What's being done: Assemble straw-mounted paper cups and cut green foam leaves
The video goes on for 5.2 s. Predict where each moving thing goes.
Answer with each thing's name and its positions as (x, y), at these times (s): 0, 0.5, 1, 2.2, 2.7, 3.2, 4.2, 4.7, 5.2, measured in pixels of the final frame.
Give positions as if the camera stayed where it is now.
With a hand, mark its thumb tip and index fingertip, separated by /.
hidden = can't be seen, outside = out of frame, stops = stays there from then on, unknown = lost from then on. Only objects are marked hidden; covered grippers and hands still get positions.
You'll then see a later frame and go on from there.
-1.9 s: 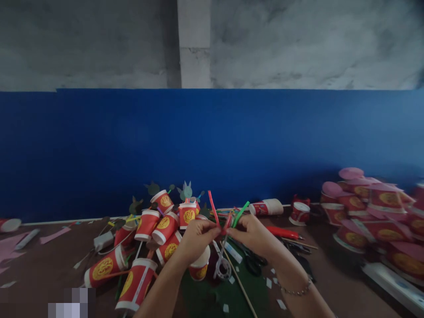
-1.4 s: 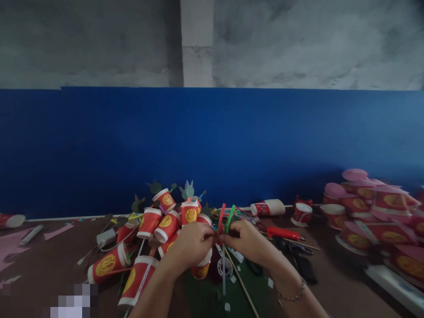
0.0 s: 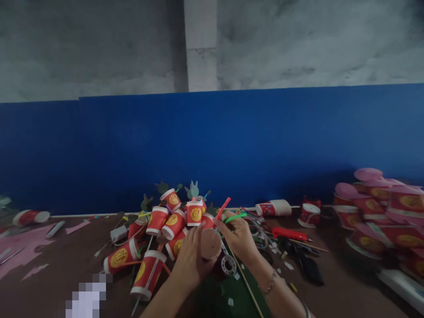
red paper cup with yellow emblem: (209, 245) (205, 253) (204, 253) (209, 252) (209, 252) (209, 253) (209, 257) (206, 258) (204, 255)
joined red and green bendy straws: (227, 216) (217, 229) (217, 232) (225, 222) (219, 228) (214, 232) (215, 233) (212, 240) (210, 252)
left hand: (210, 256)/(203, 227) (211, 258)/(190, 237) (210, 260)/(191, 237) (219, 261)/(204, 237) (218, 262)/(204, 237) (218, 263)/(203, 238) (219, 267)/(202, 240) (217, 265)/(200, 240) (218, 264)/(205, 236)
right hand: (216, 221)/(217, 229) (209, 233)/(209, 241) (208, 236)/(208, 242) (216, 226)/(215, 232) (208, 234)/(210, 242) (206, 236)/(208, 244) (204, 239)/(206, 246) (201, 248)/(203, 253) (204, 254)/(206, 258)

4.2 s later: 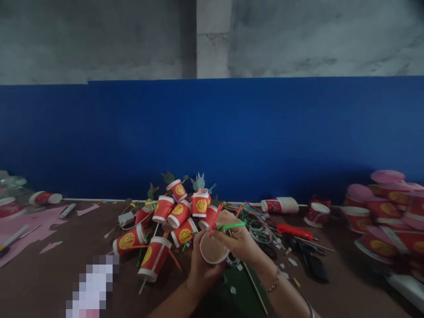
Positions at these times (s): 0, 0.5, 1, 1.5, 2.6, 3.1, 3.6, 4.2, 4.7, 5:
red paper cup with yellow emblem: (214, 247) (211, 248) (210, 245) (223, 250) (217, 252) (217, 254) (217, 255) (216, 253) (213, 252) (211, 253)
joined red and green bendy straws: (222, 225) (219, 231) (216, 242) (230, 249) (232, 257) (232, 263) (228, 260) (223, 257) (220, 256) (216, 256)
left hand: (223, 257)/(208, 231) (221, 256)/(206, 231) (223, 254)/(210, 227) (228, 267)/(222, 234) (229, 264)/(221, 235) (229, 269)/(220, 236) (230, 270)/(222, 237) (230, 267)/(222, 237) (227, 264)/(218, 234) (223, 265)/(215, 234)
right hand: (211, 230)/(213, 236) (207, 238)/(210, 243) (209, 244)/(211, 248) (236, 211)/(224, 213) (220, 240)/(224, 257) (221, 246)/(221, 260) unknown

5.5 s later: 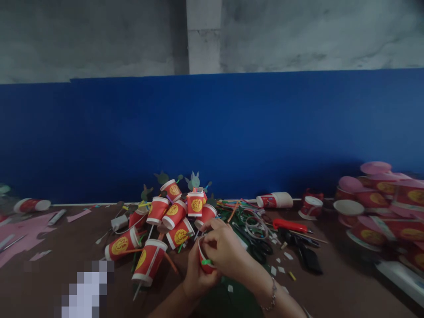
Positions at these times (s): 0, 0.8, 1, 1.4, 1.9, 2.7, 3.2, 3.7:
joined red and green bendy straws: (207, 260) (217, 254) (218, 255) (214, 257) (219, 258) (216, 258) (216, 259) (217, 261)
left hand: (222, 266)/(214, 238) (221, 260)/(213, 237) stops
right hand: (206, 244)/(204, 254) (208, 240)/(203, 247) (207, 240)/(202, 246) (207, 238)/(201, 245) (209, 241)/(203, 247) (206, 240)/(202, 248) (208, 239)/(202, 241) (207, 241)/(199, 246)

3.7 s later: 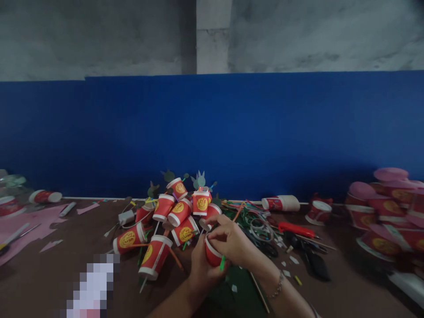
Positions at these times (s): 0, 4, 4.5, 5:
red paper cup with yellow emblem: (213, 251) (216, 245) (214, 242) (214, 241)
joined red and green bendy straws: (222, 261) (219, 245) stops
left hand: (227, 258)/(218, 238) (224, 250)/(213, 231) (220, 248)/(207, 227) (225, 254)/(211, 230)
right hand: (212, 240)/(205, 244) (226, 249)/(230, 261) (224, 258)/(242, 269) (230, 270)/(239, 276)

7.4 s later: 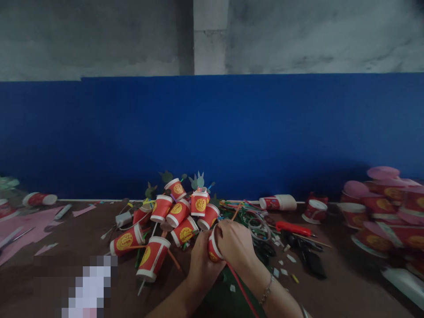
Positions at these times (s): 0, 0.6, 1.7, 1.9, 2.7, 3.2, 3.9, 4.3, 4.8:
joined red and green bendy straws: (231, 268) (236, 271) (223, 253) (216, 244) (210, 236) (214, 235) (222, 236) (214, 228) (217, 230)
left hand: (222, 254)/(217, 233) (223, 255)/(217, 233) (229, 261)/(216, 234) (229, 257)/(217, 234) unknown
right hand: (220, 227)/(220, 233) (222, 230)/(221, 236) (217, 223)/(221, 230) (216, 220)/(220, 227) (220, 217)/(225, 225) (225, 219)/(222, 206) (219, 226)/(219, 230) (232, 222)/(222, 220) (242, 238)/(230, 245)

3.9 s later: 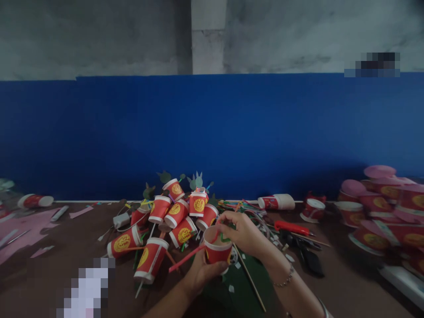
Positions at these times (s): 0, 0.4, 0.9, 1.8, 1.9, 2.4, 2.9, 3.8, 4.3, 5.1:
joined red and green bendy straws: (221, 237) (213, 229) (215, 230) (224, 237) (224, 237) (221, 231) (221, 234) (222, 231) (222, 230) (211, 233)
left hand: (229, 264)/(230, 248) (221, 256)/(221, 240) (221, 257)/(220, 236) (229, 270)/(231, 252) (229, 271)/(231, 250) (224, 260)/(224, 241) (225, 264)/(225, 239) (224, 263)/(228, 242) (226, 263)/(225, 242) (214, 233)/(213, 219)
right hand: (218, 226)/(217, 230) (231, 222)/(221, 220) (240, 238)/(229, 245) (221, 228)/(220, 229) (221, 229)/(221, 232) (223, 219)/(220, 218) (223, 222)/(220, 228) (223, 215)/(221, 218) (224, 227)/(214, 223) (223, 226)/(214, 225)

